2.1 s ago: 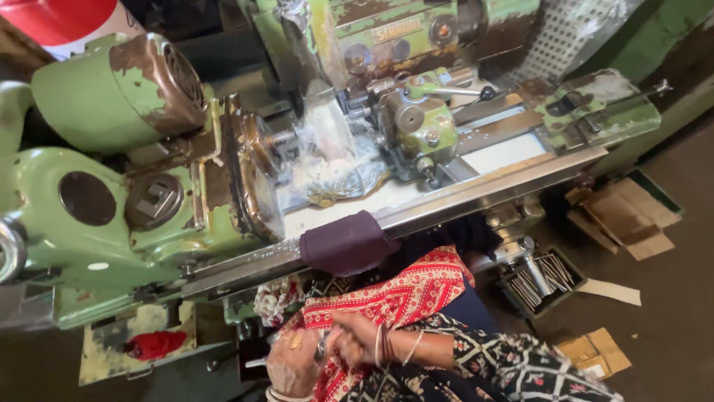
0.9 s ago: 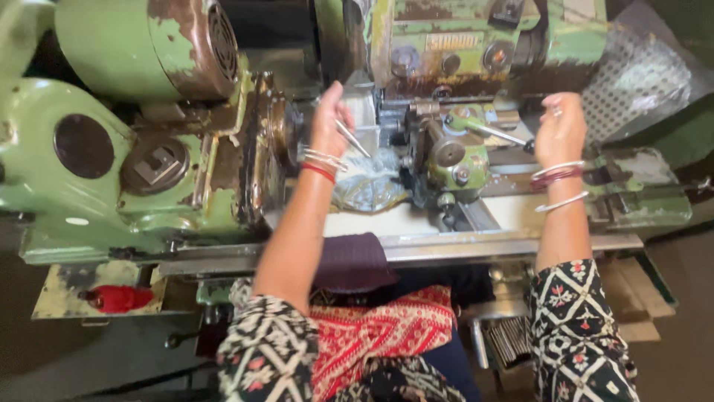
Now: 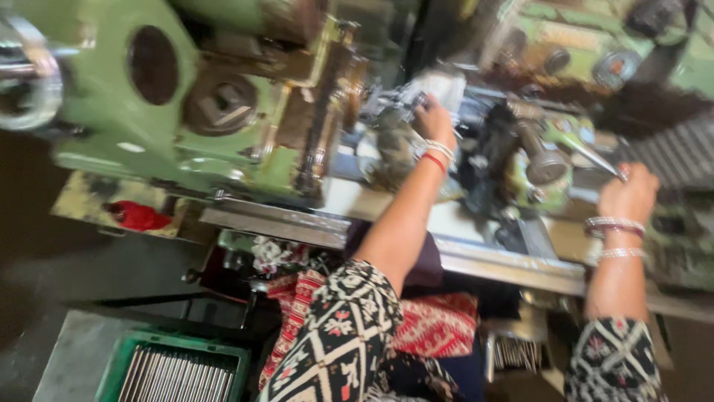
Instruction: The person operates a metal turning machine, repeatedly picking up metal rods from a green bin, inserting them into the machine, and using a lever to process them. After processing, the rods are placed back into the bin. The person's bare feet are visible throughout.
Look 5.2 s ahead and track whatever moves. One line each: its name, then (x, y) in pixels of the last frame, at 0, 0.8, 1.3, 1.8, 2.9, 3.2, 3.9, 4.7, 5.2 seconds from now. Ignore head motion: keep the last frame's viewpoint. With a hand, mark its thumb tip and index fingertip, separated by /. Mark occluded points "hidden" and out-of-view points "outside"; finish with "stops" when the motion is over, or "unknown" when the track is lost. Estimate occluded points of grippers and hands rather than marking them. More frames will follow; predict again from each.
steel rod (first): hidden (443, 129) (443, 128) (430, 131) (425, 115) (428, 115) (428, 115) hidden hidden
steel rod (second): hidden (436, 115) (434, 114) hidden hidden hidden hidden hidden (208, 352)
metal drive dog clamp (first): (422, 102) (409, 104) (409, 103) (400, 114) (391, 111) (395, 109) hidden hidden hidden
metal drive dog clamp (second): hidden hidden hidden hidden hidden hidden (212, 252) (238, 327) (240, 330)
left hand: (424, 83)/(431, 98) (422, 91)/(426, 99) (421, 90)/(424, 95) (409, 92)/(414, 102) (396, 87)/(405, 88) (422, 93)/(420, 98) (207, 249)/(203, 238) (238, 336)/(219, 328) (251, 331)/(235, 323)
right hand: (625, 168)/(623, 170) (622, 173)/(627, 169) (624, 173)/(627, 166) (626, 172)/(625, 167) (638, 194)/(638, 171) unknown

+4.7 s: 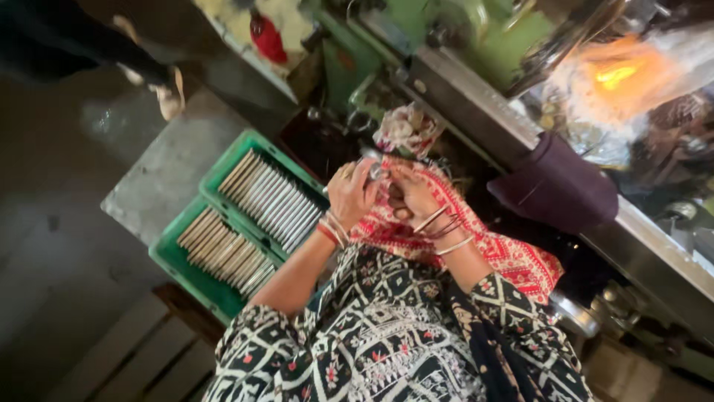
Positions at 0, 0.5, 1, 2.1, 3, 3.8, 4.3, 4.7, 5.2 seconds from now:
steel rod (second): hidden (365, 176) (297, 218) hidden hidden hidden hidden hidden hidden
steel rod (third): hidden hidden hidden (257, 272) (321, 180) (408, 201) (454, 185) (482, 206) (528, 197)
metal drive dog clamp (second): (376, 172) (375, 176) (417, 176) (420, 175) (414, 165) (425, 164) (468, 219) (486, 238) (533, 209)
left hand: (380, 179)/(372, 162) (393, 180)/(380, 168) (299, 213)/(302, 205) (269, 278)/(266, 260) (324, 184)/(326, 180) (426, 170)/(430, 158) (493, 222)/(483, 213) (518, 245)/(500, 231) (565, 209)/(534, 196)
right hand: (393, 171)/(391, 179) (397, 180)/(391, 181) (431, 182)/(430, 188) (433, 182)/(433, 186) (427, 174)/(426, 183) (437, 171)/(432, 174) (478, 213)/(468, 241) (503, 234)/(490, 244) (636, 275)/(628, 273)

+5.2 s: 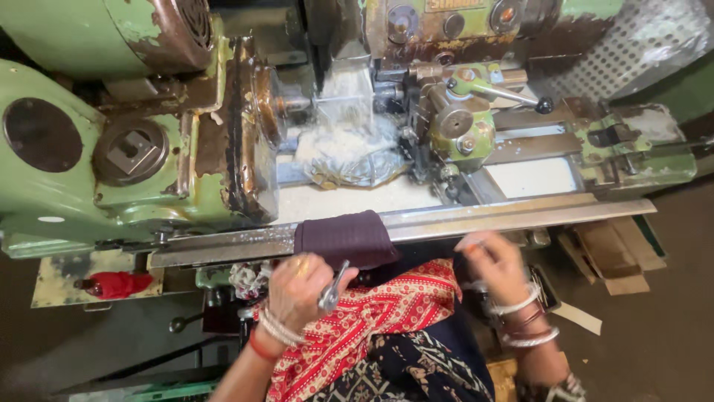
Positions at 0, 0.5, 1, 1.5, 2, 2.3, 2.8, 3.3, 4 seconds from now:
steel rod (first): (344, 98) (344, 98) (360, 94) (356, 94) (353, 95) (353, 95) (351, 93) (358, 114) (351, 112)
steel rod (third): (318, 290) (369, 118) (370, 109) (366, 107) (364, 105) (364, 105) (362, 105) (359, 106) (352, 100)
metal drive dog clamp (second): (330, 295) (340, 92) (338, 93) (332, 93) (331, 93) (331, 94) (333, 90) (330, 101) (323, 98)
left hand: (354, 270)/(323, 283) (349, 74)/(356, 80) (341, 77)/(350, 81) (336, 79)/(343, 83) (335, 78)/(340, 83) (335, 79)/(339, 85) (336, 73)/(342, 83) (331, 80)/(343, 87) (320, 81)/(331, 80)
right hand: (469, 246)/(464, 248) (548, 91)/(546, 87) (536, 104)/(535, 99) (537, 106)/(536, 100) (536, 102)/(536, 98) (537, 103)/(535, 99) (534, 103)/(532, 95) stops

